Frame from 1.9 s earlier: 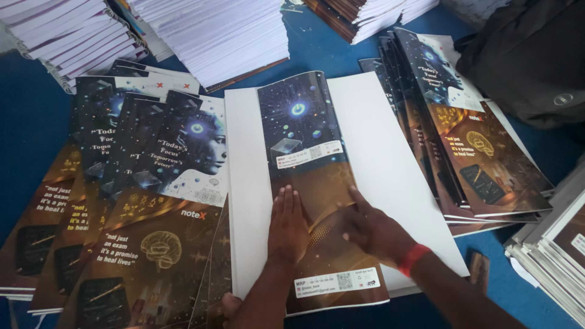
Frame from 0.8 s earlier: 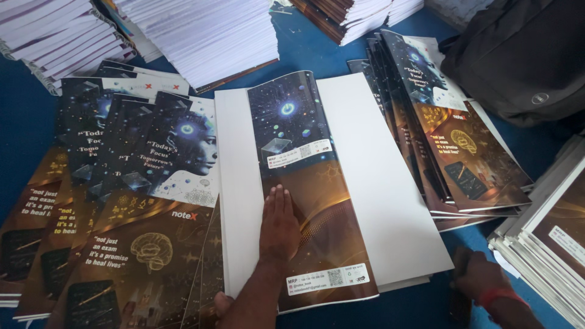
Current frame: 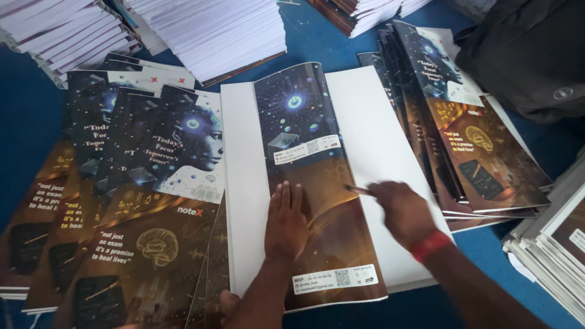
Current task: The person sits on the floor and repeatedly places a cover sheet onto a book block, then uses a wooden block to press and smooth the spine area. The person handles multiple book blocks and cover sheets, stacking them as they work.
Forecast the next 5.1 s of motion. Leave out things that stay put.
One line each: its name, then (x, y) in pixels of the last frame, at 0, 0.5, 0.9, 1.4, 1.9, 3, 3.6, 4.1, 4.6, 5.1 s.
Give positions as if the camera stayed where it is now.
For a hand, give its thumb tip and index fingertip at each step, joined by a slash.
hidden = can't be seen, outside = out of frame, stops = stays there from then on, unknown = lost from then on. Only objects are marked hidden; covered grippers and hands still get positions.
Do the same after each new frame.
brown wooden block: (367, 192) (339, 162) (339, 163) (340, 164) (344, 170) (355, 199) (359, 225) (362, 244) (367, 267) (371, 286)
right hand: (384, 199)/(370, 186) (333, 180)/(322, 159) (337, 177)/(327, 162) (339, 178)/(328, 165) (340, 181)/(329, 171) (344, 212)/(339, 198) (352, 234)/(342, 218) (362, 246)/(345, 230) (365, 273)/(348, 249) (359, 287)/(345, 264)

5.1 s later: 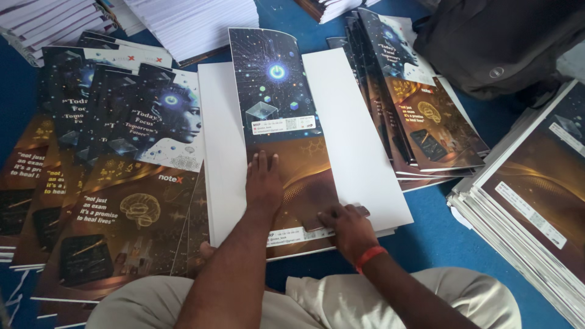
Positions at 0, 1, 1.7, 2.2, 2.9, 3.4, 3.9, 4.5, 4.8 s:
folded printed cover sheet: (287, 146) (280, 152) (274, 158) stops
brown wooden block: (336, 218) (329, 260) (332, 203) (330, 170) (326, 150) (324, 143) (321, 135) (319, 129) (318, 126)
left hand: (276, 176)/(274, 155) (294, 201)/(266, 157) (285, 223)/(267, 167) (282, 233)/(268, 166) stops
right hand: (330, 234)/(318, 216) (329, 263)/(317, 255) (318, 233)/(318, 203) (316, 195)/(316, 167) (315, 174)/(312, 149) (312, 166)/(310, 141) (307, 157)/(309, 131) (305, 152)/(306, 126) (304, 149)/(305, 123)

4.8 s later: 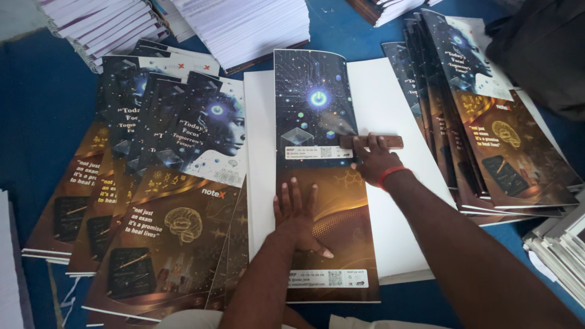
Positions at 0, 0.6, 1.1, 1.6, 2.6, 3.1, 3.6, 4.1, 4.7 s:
brown wooden block: (370, 142) (371, 134) (371, 129) (369, 123) (366, 111) (365, 109) (364, 107) (364, 104) (365, 99)
right hand: (353, 166)/(356, 137) (354, 158)/(358, 130) (351, 150)/(355, 125) (350, 145)/(354, 118) (345, 135)/(350, 107) (343, 127)/(350, 102) (344, 125)/(350, 102) (342, 115)/(349, 95) (347, 100)/(350, 87)

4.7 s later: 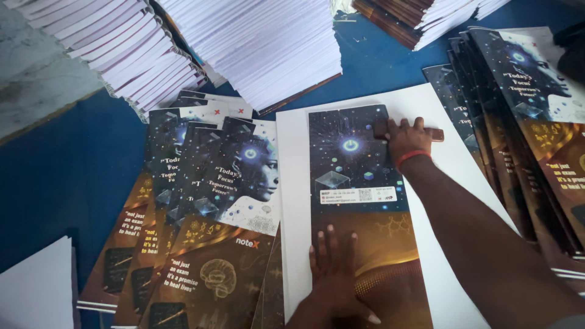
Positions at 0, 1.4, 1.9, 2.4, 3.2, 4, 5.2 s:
folded printed cover sheet: (362, 218) (364, 214) (361, 211) (363, 217) (364, 227) (364, 247) (361, 261)
brown wooden block: (409, 133) (405, 121) (405, 125) (415, 144) (430, 202) (437, 291) outside
left hand: (377, 320)/(349, 233) (359, 270)/(354, 236) (378, 295)/(350, 234) (379, 317)/(350, 233) (378, 315)/(353, 231) (378, 316)/(376, 257) outside/(364, 284)
right hand: (387, 136)/(391, 120) (389, 117)/(394, 109) (383, 122)/(393, 115) (395, 144)/(400, 129) (408, 209)/(412, 184) (414, 301)/(415, 267) outside/(445, 306)

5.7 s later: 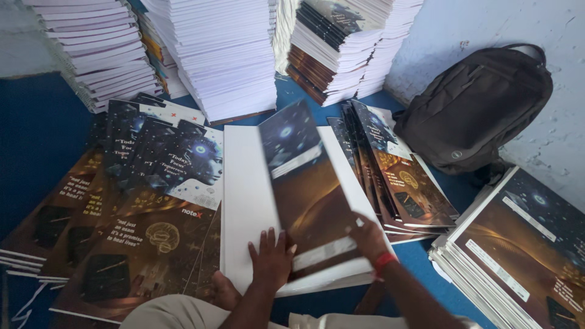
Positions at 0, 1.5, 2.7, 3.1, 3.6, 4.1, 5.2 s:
folded printed cover sheet: (309, 187) (394, 163) stops
printed cover sheet with white inside: (251, 201) (251, 201) (299, 203) (303, 200) (316, 194) (308, 189) (303, 200)
left hand: (294, 247)/(282, 231) (291, 258)/(282, 236) (290, 268)/(276, 235) (308, 273)/(298, 239) (284, 219)/(297, 223) (292, 222)/(284, 236) (279, 209)/(261, 204)
right hand: (347, 228)/(352, 213) (381, 198)/(381, 182) (362, 227)/(374, 214) (371, 197)/(376, 189) (307, 218)/(303, 191) (307, 201)/(301, 189) (286, 195)/(295, 169)

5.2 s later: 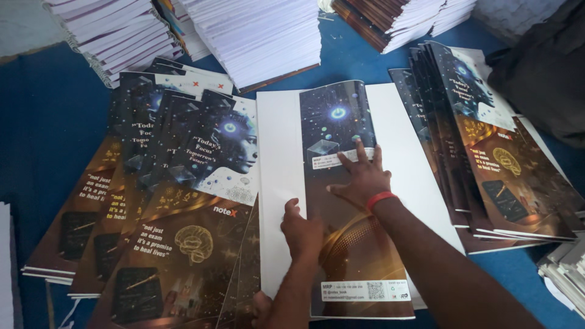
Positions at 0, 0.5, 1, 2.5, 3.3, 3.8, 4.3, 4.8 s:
brown wooden block: outside outside outside outside outside outside (429, 234) (387, 177)
left hand: (318, 211)/(295, 201) (315, 205)/(297, 201) (312, 207)/(303, 203) (336, 238)/(326, 205) (327, 241)/(324, 207) (334, 244)/(325, 206) (338, 250)/(325, 205) (335, 241)/(326, 205)
right hand: (328, 192)/(340, 154) (324, 194)/(336, 156) (322, 194)/(335, 157) (354, 245)/(355, 205) (444, 321)/(423, 309) (436, 320)/(415, 305) (447, 234)/(421, 220) (382, 185)/(373, 174)

